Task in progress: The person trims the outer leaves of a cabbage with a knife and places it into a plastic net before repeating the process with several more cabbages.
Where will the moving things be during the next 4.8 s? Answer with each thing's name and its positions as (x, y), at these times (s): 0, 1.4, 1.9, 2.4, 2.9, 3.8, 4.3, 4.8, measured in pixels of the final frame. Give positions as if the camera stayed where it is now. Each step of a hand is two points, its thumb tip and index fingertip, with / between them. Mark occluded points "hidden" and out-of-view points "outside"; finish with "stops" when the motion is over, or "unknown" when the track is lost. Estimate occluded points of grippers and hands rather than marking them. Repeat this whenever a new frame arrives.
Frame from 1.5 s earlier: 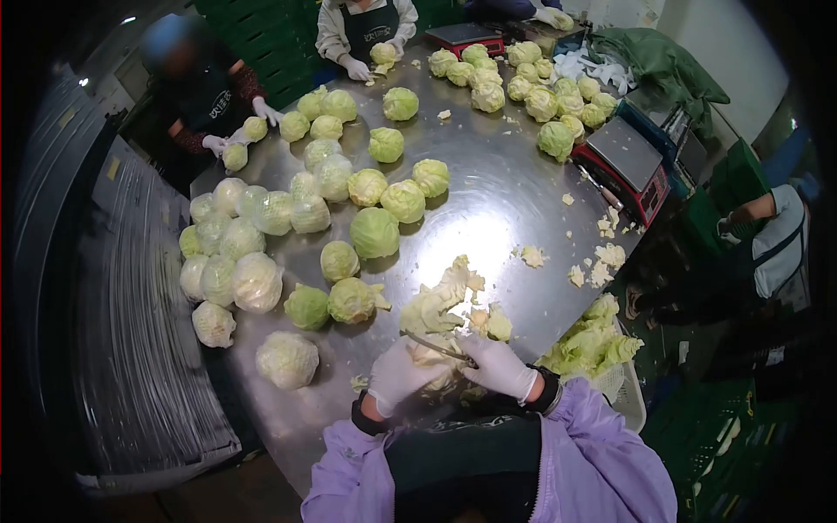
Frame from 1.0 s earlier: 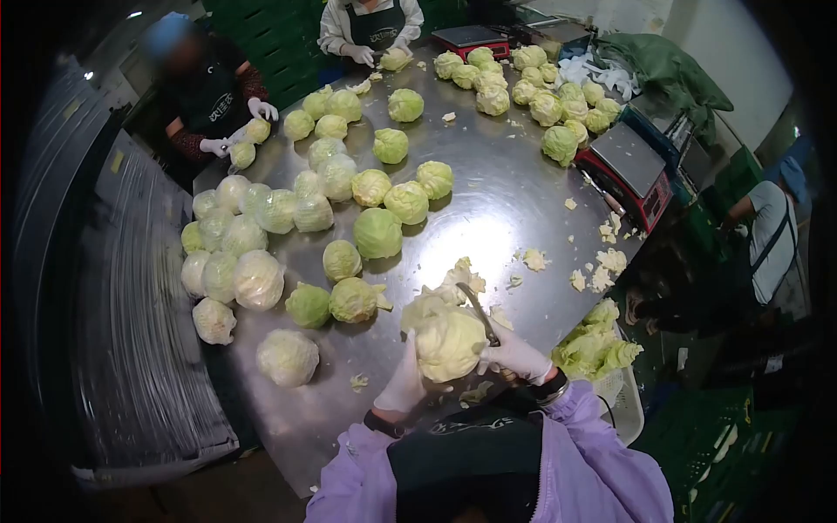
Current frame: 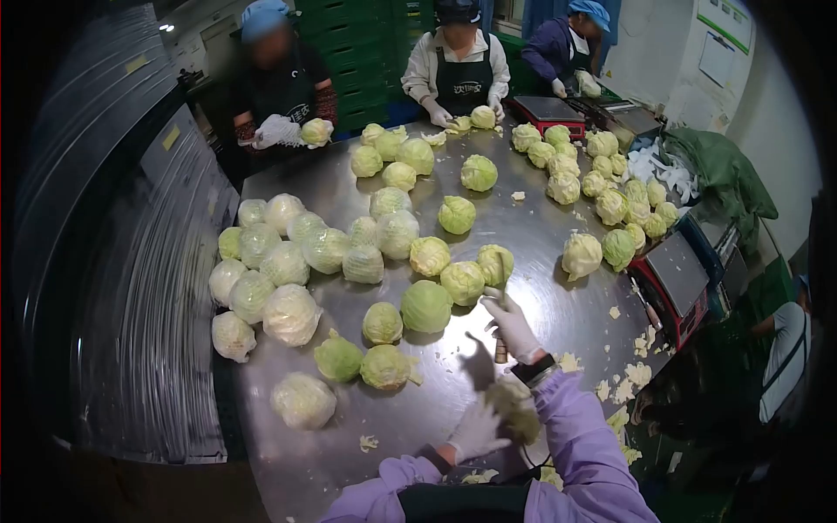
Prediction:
curved knife: (502, 314) (482, 463) (478, 454) (470, 443) (530, 433) (503, 400) (486, 378) (471, 452)
large green cabbage: (426, 306) (452, 444) (451, 437) (423, 461) (523, 388) (536, 267) stops
light green cabbage: (462, 282) (462, 282) (462, 282) (462, 282) (462, 282) (452, 309) (456, 369) (441, 444)
pale loose cabbage leaves: (513, 408) (579, 397) stops
left hand: (509, 439)/(507, 409) (473, 463)/(433, 423) (468, 452)/(432, 422) (426, 489)/(405, 438) (461, 436)/(451, 405) (439, 365)/(417, 342) (452, 393)/(431, 366) (456, 465)/(431, 425)
right hand: (484, 305)/(487, 292) (481, 475)/(487, 456) (487, 477)/(489, 468) (465, 456)/(462, 451) (552, 390)/(523, 388) (465, 299)/(479, 273) (477, 384)/(469, 373) (480, 468)/(481, 458)

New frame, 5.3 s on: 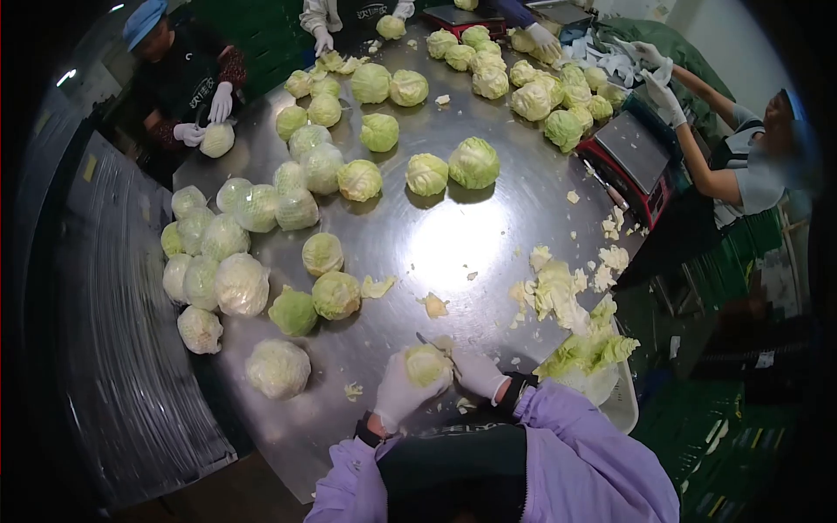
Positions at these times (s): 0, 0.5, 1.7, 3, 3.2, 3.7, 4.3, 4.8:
curved knife: (438, 353) (432, 370) hidden (575, 341) (518, 337) (531, 238) (498, 159) (522, 185)
large green cabbage: (473, 163) (473, 163) (473, 163) (473, 163) (473, 163) (473, 163) (474, 165) (507, 160)
light green cabbage: (425, 366) (419, 374) (431, 377) (368, 362) (425, 340) (517, 219) (522, 97) (522, 97)
left hand: (442, 380)/(408, 347) (438, 379)/(409, 359) (435, 397)/(413, 358) (346, 363)/(375, 346) (385, 347)/(406, 329) (340, 347)/(322, 333) (355, 325)/(334, 306) (371, 319)/(355, 302)
right hand: (456, 367)/(454, 359) (445, 381)/(442, 352) (439, 362)/(444, 348) (574, 365)/(582, 341) (511, 358)/(505, 325) (540, 210)/(515, 223) (474, 160)/(497, 154) (513, 165)/(527, 160)

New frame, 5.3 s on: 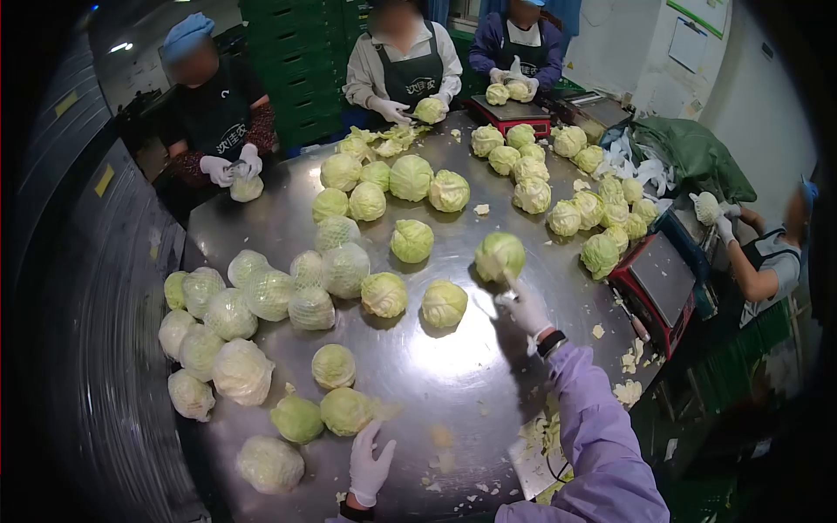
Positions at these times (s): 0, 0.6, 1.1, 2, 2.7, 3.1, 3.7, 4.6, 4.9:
curved knife: (513, 288) (464, 259) (420, 234) (450, 198) hidden hidden (503, 268) outside (543, 505)
large green cabbage: (500, 258) (498, 195) (498, 195) (498, 195) (498, 195) (497, 197) (475, 259) outside (495, 514)
small yellow-green cabbage: (443, 305) (420, 318) (369, 423) (362, 417) hidden hidden hidden (321, 460) (321, 460)
yellowish cabbage: (383, 294) (379, 298) (363, 317) (363, 317) (336, 411) stops
green cabbage: (412, 241) (412, 241) (407, 254) (371, 452) stops
leafy pale green cabbage: (449, 191) (449, 191) (449, 191) (436, 214) (367, 375) stops
small cabbage with loose leaf: (345, 411) (326, 350) stops
left hand: (392, 444)/(378, 424) (340, 404)/(317, 388) (379, 421)/(351, 395) (365, 407)/(344, 392) (356, 435)/(330, 413) (348, 423)/(332, 406) (351, 428)/(332, 408) outside/(475, 503) outside/(480, 491)
right hand: (503, 303)/(506, 278) (410, 291)/(405, 285) (409, 257)/(417, 242) (439, 215)/(450, 197) (411, 343)/(418, 326) (504, 182)/(523, 190) (499, 245)/(497, 266) outside/(531, 519) outside/(522, 490)

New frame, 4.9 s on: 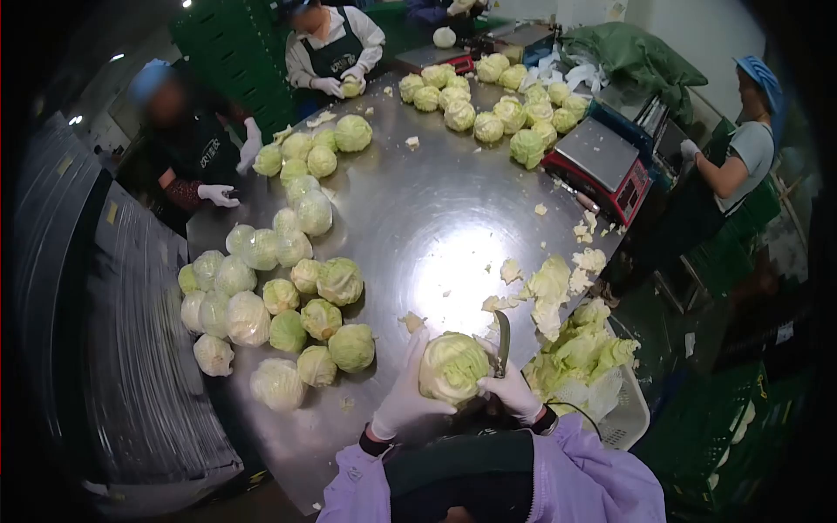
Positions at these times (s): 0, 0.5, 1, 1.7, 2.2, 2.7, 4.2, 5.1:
curved knife: (501, 356) (452, 354) (471, 331) (504, 337) (486, 355) hidden (463, 354) (462, 357)
large green cabbage: (455, 369) (445, 356) (449, 358) (445, 370) (445, 365) (435, 373) stops
left hand: (457, 410)/(425, 336) (451, 372)/(431, 337) (449, 376)/(430, 335) (447, 390)/(435, 348) (405, 369)/(439, 362) (438, 379)/(419, 354) (439, 383)/(419, 354) (426, 378)/(417, 353)
right hand: (476, 380)/(478, 343) (463, 364)/(465, 333) (472, 338)/(469, 327) (487, 346)/(489, 347) (472, 368)/(468, 343) (462, 366)/(459, 358) (457, 382)/(472, 344) (462, 386)/(463, 350)

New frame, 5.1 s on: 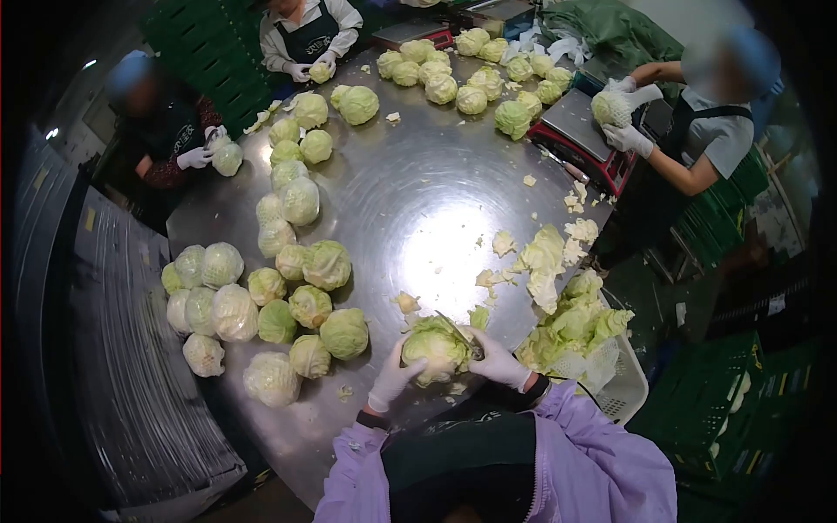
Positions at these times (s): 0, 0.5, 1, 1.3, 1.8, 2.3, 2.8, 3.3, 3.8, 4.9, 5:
curved knife: (460, 335) (468, 329) (588, 337) (550, 329) (487, 244) (437, 254) (382, 265) (466, 285) hidden (464, 330) (465, 330)
large green cabbage: (435, 349) (413, 343) (389, 358) (432, 335) (477, 214) (445, 114) stops
leafy pale green cabbage: (326, 264) (326, 264) (326, 264) (326, 264) (326, 264) (323, 265) (356, 269) (379, 345) (432, 354) (408, 335) (411, 334)
green outer cabbage leaves: hidden (439, 333) (549, 344) (569, 327) stops
left hand: (426, 360)/(413, 334) (424, 366)/(384, 327) (383, 362)/(407, 345) (415, 340)/(427, 318) (315, 327)/(319, 318) (389, 327)/(393, 319) (385, 330)/(338, 309) (388, 369)/(338, 329) (447, 369)/(407, 335) (374, 336)/(408, 323) (377, 338)/(405, 323)
right hand: (463, 366)/(461, 328) (468, 360)/(460, 324) (582, 354)/(575, 336) (539, 348)/(532, 333) (489, 214)/(472, 220) (316, 260)/(337, 230) (373, 252)/(365, 271) (453, 286)/(458, 273) (495, 356)/(493, 340) (462, 346)/(452, 342) (460, 342)/(449, 336)

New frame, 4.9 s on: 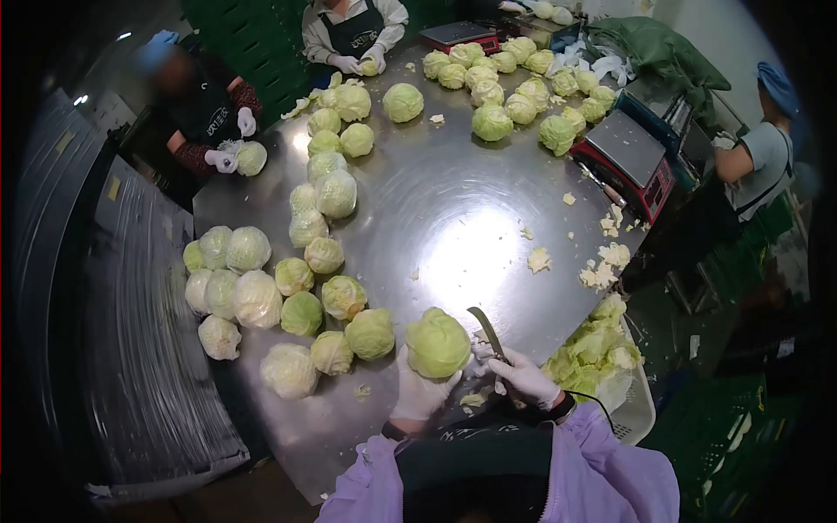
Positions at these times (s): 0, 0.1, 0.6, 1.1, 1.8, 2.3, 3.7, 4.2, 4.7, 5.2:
curved knife: (494, 345) (496, 346) (483, 363) (476, 347) (447, 366) (474, 342) (568, 341) (529, 270) (454, 344) (488, 379)
green cabbage: (370, 333) (370, 333) (370, 333) (370, 333) (370, 333) (370, 333) (370, 333) (373, 330) (425, 363) (458, 370)
leafy pale green cabbage: (437, 344) (441, 344) (451, 363) (454, 362) (448, 367) (440, 384) (449, 349) (508, 213) (520, 137) (520, 137)
left hand: (404, 343)/(440, 332) (409, 346)/(437, 332) (467, 390)/(428, 338) (476, 379)/(437, 343) (465, 394)/(436, 347) (438, 410)/(417, 361) (427, 350)/(439, 331) (389, 346)/(354, 313) (430, 377)/(399, 343) (476, 385)/(439, 352)
right hand: (491, 361)/(480, 355) (491, 358)/(479, 350) (478, 371)/(466, 362) (481, 352)/(480, 338) (457, 372)/(459, 344) (465, 367)/(472, 329) (560, 353)/(557, 338) (535, 250)/(515, 249) (451, 358)/(444, 348) (497, 392)/(496, 377)

